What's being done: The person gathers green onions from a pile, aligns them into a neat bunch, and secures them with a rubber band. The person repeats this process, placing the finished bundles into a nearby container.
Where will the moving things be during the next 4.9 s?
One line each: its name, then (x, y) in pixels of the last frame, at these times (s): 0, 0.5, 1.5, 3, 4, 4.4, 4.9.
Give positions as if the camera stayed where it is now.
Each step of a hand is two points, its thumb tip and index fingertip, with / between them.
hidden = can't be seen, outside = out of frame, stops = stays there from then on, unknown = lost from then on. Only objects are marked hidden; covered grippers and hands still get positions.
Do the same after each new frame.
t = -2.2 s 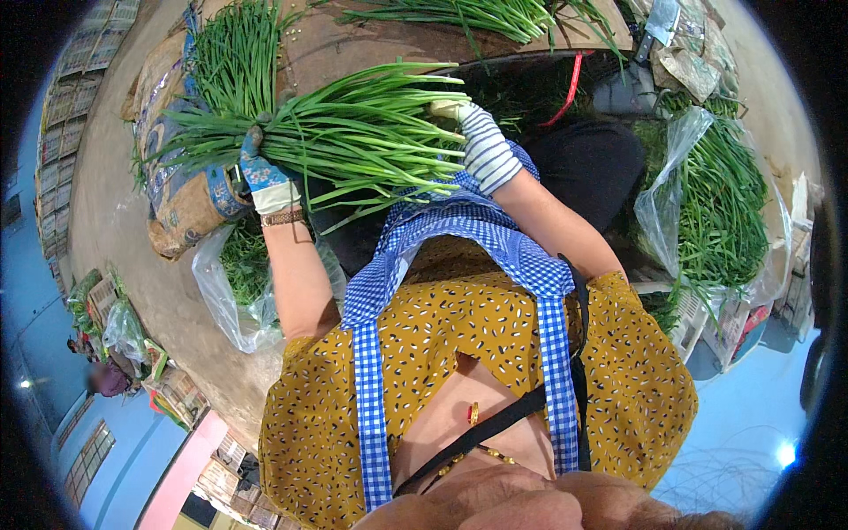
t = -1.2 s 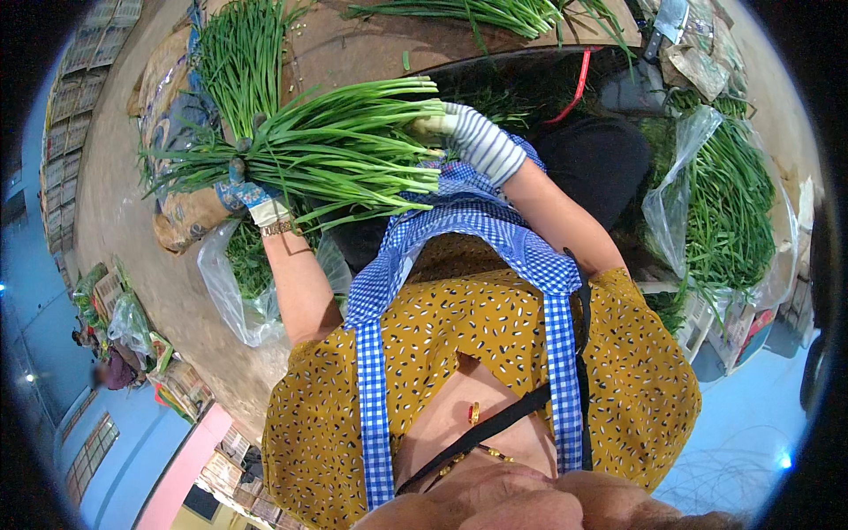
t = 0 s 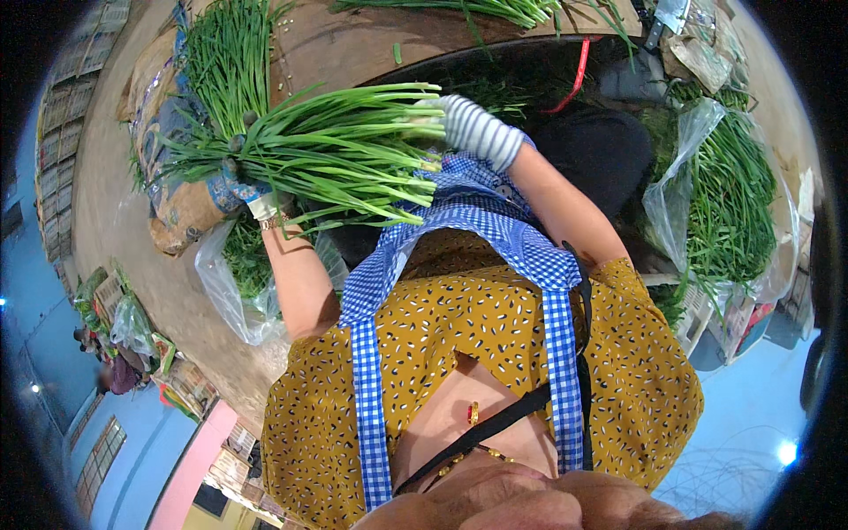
bunch of green onions: (318, 146) (324, 138) (310, 127) (319, 110) (309, 103) stops
left hand: (231, 150)/(244, 127) (238, 142)/(252, 115) (221, 144)/(234, 114) (247, 134)/(259, 116) (242, 140)/(251, 123) stops
right hand: (412, 125)/(405, 122) (397, 130)/(384, 120) (385, 134)/(371, 122) (478, 105)/(470, 93) (398, 118)/(392, 112) (419, 108)/(415, 87) (381, 91)/(377, 90)

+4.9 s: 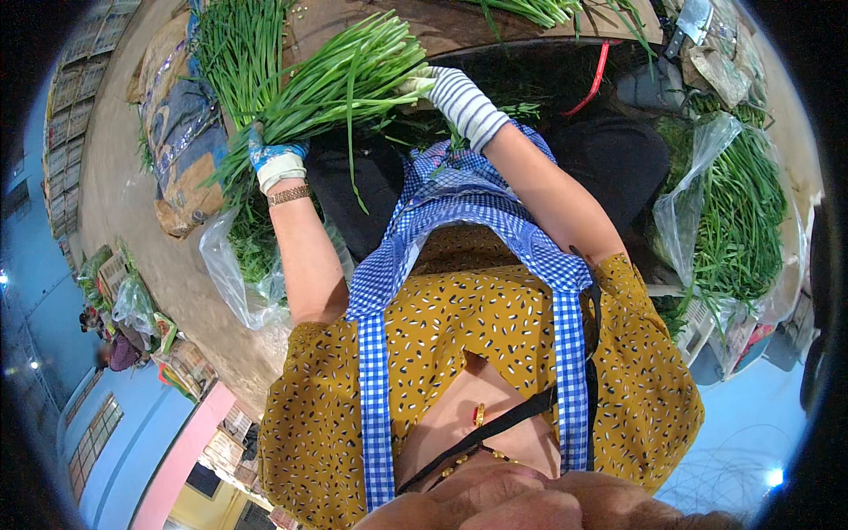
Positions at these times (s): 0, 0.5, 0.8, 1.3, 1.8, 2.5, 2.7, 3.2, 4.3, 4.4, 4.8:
bunch of green onions: (325, 90) (326, 89) (325, 86) (331, 87) (325, 86) (323, 90) (326, 90) (329, 95) (335, 109) (339, 110) (334, 104)
right hand: (401, 82)/(397, 81) (441, 60)/(438, 63) (372, 104)/(376, 84) (488, 89)/(491, 72) (413, 107)/(413, 97) (387, 78)/(400, 63) (389, 79)/(397, 66) (492, 96)/(487, 86) (454, 114)/(436, 87) (483, 123)/(463, 92) (448, 111)/(440, 69)

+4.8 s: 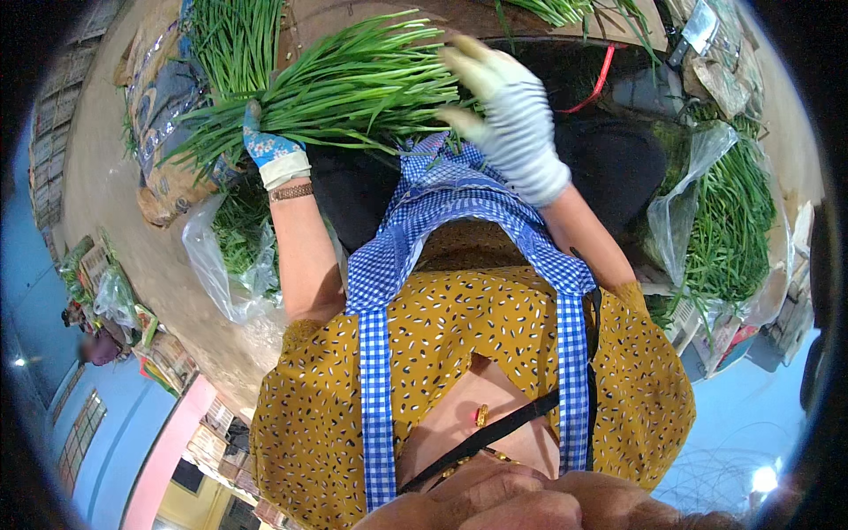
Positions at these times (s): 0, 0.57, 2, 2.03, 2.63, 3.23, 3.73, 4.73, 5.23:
bunch of green onions: (331, 90) (328, 92) (331, 101) (329, 101) (331, 107) (328, 107) (330, 100) (336, 101) (329, 93)
left hand: (254, 104)/(271, 80) (252, 111)/(269, 82) (255, 122)/(262, 101) (256, 122)/(263, 101) (249, 122)/(262, 98) (245, 123)/(259, 95) (250, 119)/(258, 97) (254, 113)/(265, 93) (249, 107)/(263, 89)
right hand: (455, 103)/(451, 59) (500, 124)/(501, 100) (428, 107)/(435, 94) (424, 108)/(430, 91) (512, 92)/(519, 74) (472, 130)/(469, 103) (425, 109)/(423, 85) (438, 129)/(430, 96) (451, 102)/(449, 86)

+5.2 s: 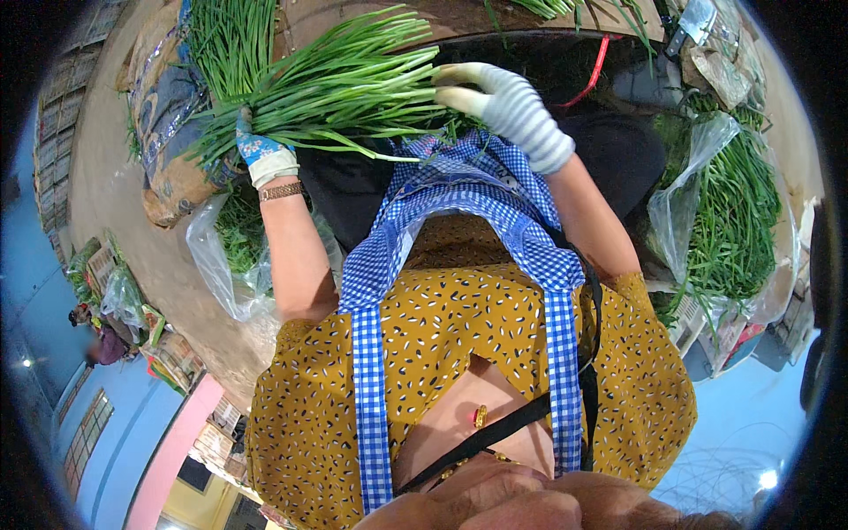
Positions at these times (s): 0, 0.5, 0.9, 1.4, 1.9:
bunch of green onions: (325, 93) (328, 91) (335, 88) (336, 84) (354, 89)
left hand: (246, 108)/(260, 91) (250, 103)/(263, 87) (258, 101)/(268, 88) (265, 96)/(275, 84) (275, 89)/(286, 78)
right hand: (442, 98)/(442, 82) (417, 82)/(412, 68) (448, 75)/(441, 64) (413, 99)/(410, 89) (478, 104)/(481, 95)

